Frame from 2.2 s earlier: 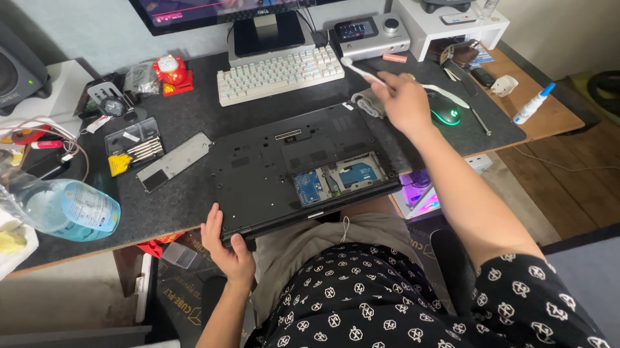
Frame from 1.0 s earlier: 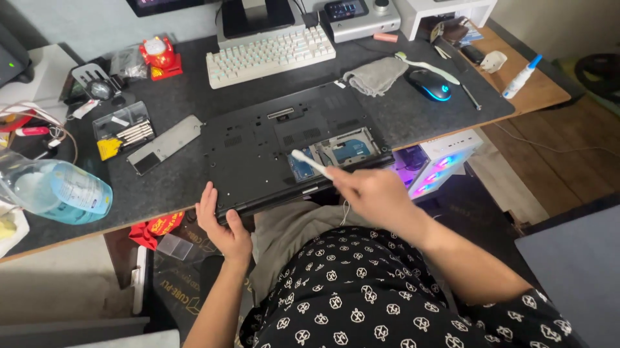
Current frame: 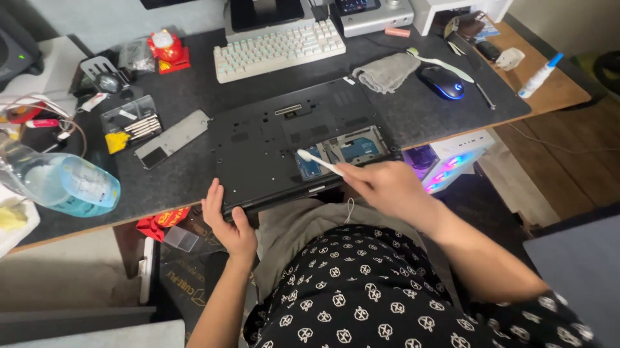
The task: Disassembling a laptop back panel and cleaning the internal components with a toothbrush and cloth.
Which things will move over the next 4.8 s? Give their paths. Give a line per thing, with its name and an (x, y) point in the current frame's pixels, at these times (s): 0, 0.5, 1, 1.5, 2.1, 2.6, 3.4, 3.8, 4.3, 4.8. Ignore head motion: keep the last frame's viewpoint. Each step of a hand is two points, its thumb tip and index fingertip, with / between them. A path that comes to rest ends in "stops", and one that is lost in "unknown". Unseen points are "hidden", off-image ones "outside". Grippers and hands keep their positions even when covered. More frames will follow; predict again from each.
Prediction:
white toothbrush: (334, 168) (344, 165) (337, 143) (331, 146) (334, 179) (324, 180) (360, 140) (328, 159) (371, 135) (372, 132)
left hand: (236, 207)/(221, 186) (238, 208)/(222, 187) (237, 207)/(221, 187) (238, 207)/(223, 187) (237, 208)/(222, 187) (238, 207)/(222, 186) (238, 208)/(222, 186) (274, 220)/(244, 200) stops
right hand: (347, 179)/(338, 168) (358, 170)/(350, 160) (357, 142)/(345, 140) (363, 146)/(344, 146) (351, 193)/(337, 183) (343, 196)/(327, 184) (375, 144)/(369, 141) (340, 178)/(324, 163) (381, 154)/(373, 138) (379, 147)/(375, 142)

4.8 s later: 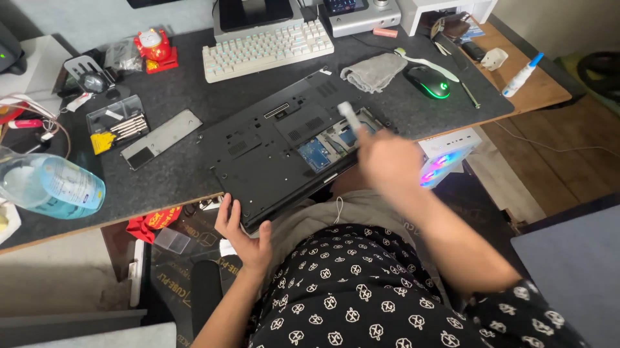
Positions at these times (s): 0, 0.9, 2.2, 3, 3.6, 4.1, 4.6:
white toothbrush: (360, 131) (369, 131) (343, 180) (337, 176) (349, 168) (346, 167) (370, 178)
left hand: (268, 220)/(235, 200) (270, 223)/(237, 201) (268, 221)/(237, 199) (269, 224)/(236, 200) (269, 222)/(236, 198) (256, 218)/(227, 191) outside
right hand: (367, 146)/(364, 141) (368, 202)/(361, 156) (350, 186)/(338, 178) (345, 185)/(331, 176) (355, 178)/(343, 170) (357, 174)/(344, 166) (382, 179)/(366, 171)

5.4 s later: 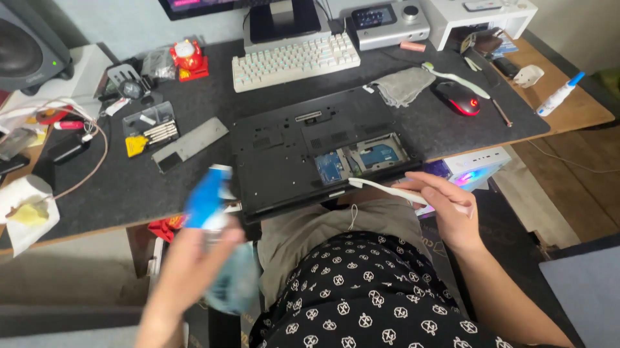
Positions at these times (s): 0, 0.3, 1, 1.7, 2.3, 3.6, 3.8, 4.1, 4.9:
white toothbrush: (405, 194) (408, 200) (396, 192) (364, 180) (352, 185) (339, 190) (361, 183) (365, 195) (351, 190)
spray bottle of blue cleaner: (225, 253) (290, 253) (287, 243) (129, 223) (86, 168) (98, 178) stops
left hand: (238, 232)/(237, 227) (316, 235)/(309, 202) (309, 219)/(300, 199) (127, 198)/(139, 194) (59, 128)/(49, 130) (277, 202)/(238, 180) stops
right hand: (424, 190)/(408, 176) (421, 194)/(407, 179) (404, 190)/(392, 179) (362, 191)/(357, 181) (356, 193)/(349, 182) (346, 196)/(337, 188) (363, 189)/(354, 181) (365, 200)/(354, 193) (356, 203)/(354, 223)

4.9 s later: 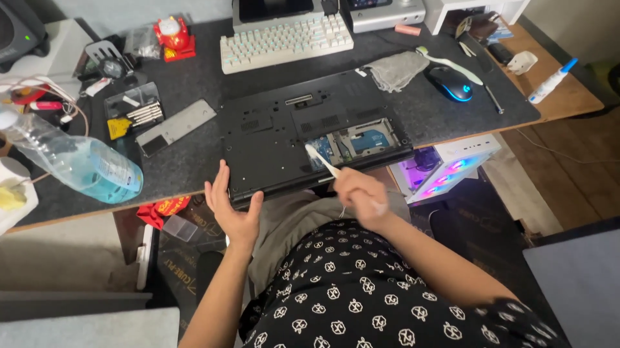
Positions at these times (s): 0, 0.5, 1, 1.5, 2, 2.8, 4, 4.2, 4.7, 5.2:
white toothbrush: (340, 176) (344, 188) (345, 176) (350, 181) (361, 180) (397, 128) (348, 135) (357, 130) (349, 135) (346, 135)
right hand: (345, 189)/(343, 209) (349, 200)/(348, 219) (348, 191)/(345, 209) (353, 199)/(352, 216) (364, 190)/(356, 208) (406, 151)/(405, 151) (352, 137)/(351, 132) (358, 132)/(360, 130) (353, 135)/(362, 135) (351, 133)/(361, 135)

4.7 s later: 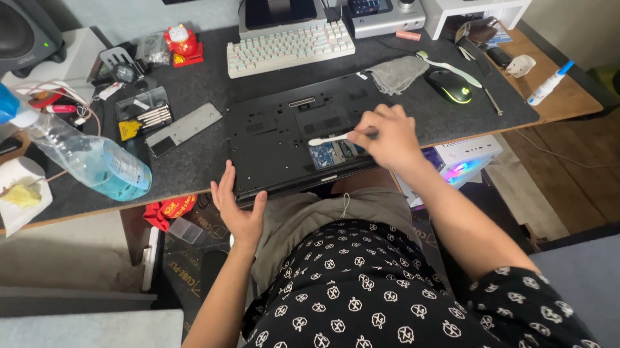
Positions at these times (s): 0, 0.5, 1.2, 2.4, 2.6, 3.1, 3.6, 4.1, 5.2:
white toothbrush: (349, 136) (347, 137) (354, 138) (357, 133) (339, 137) (352, 131) (364, 127) (350, 141) (353, 139)
right hand: (353, 136)/(362, 136) (351, 135)/(361, 136) (357, 133)/(367, 133) (357, 134)/(371, 136) (344, 134)/(357, 138) (356, 129)/(369, 133) (362, 128)/(374, 130) (353, 140)/(366, 146) (355, 140)/(371, 143)

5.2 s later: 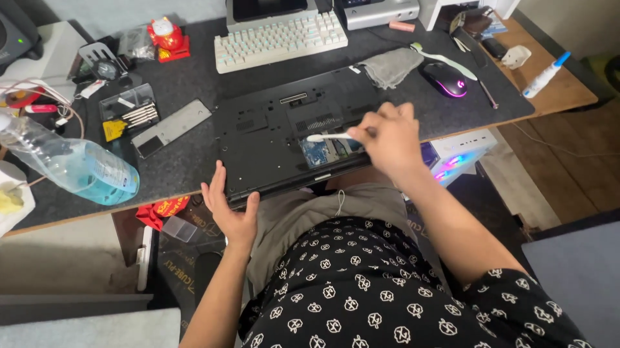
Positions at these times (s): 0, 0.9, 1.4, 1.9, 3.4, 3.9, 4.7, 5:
white toothbrush: (348, 135) (362, 155) (375, 132) (371, 134) (362, 180) (357, 172) (349, 172) (348, 171)
right hand: (350, 137)/(366, 140) (381, 162)/(372, 143) (390, 150)/(389, 137) (380, 169)/(372, 147) (374, 195)/(360, 170) (356, 180)/(352, 169) (354, 177)/(340, 174) (347, 183)/(335, 182)

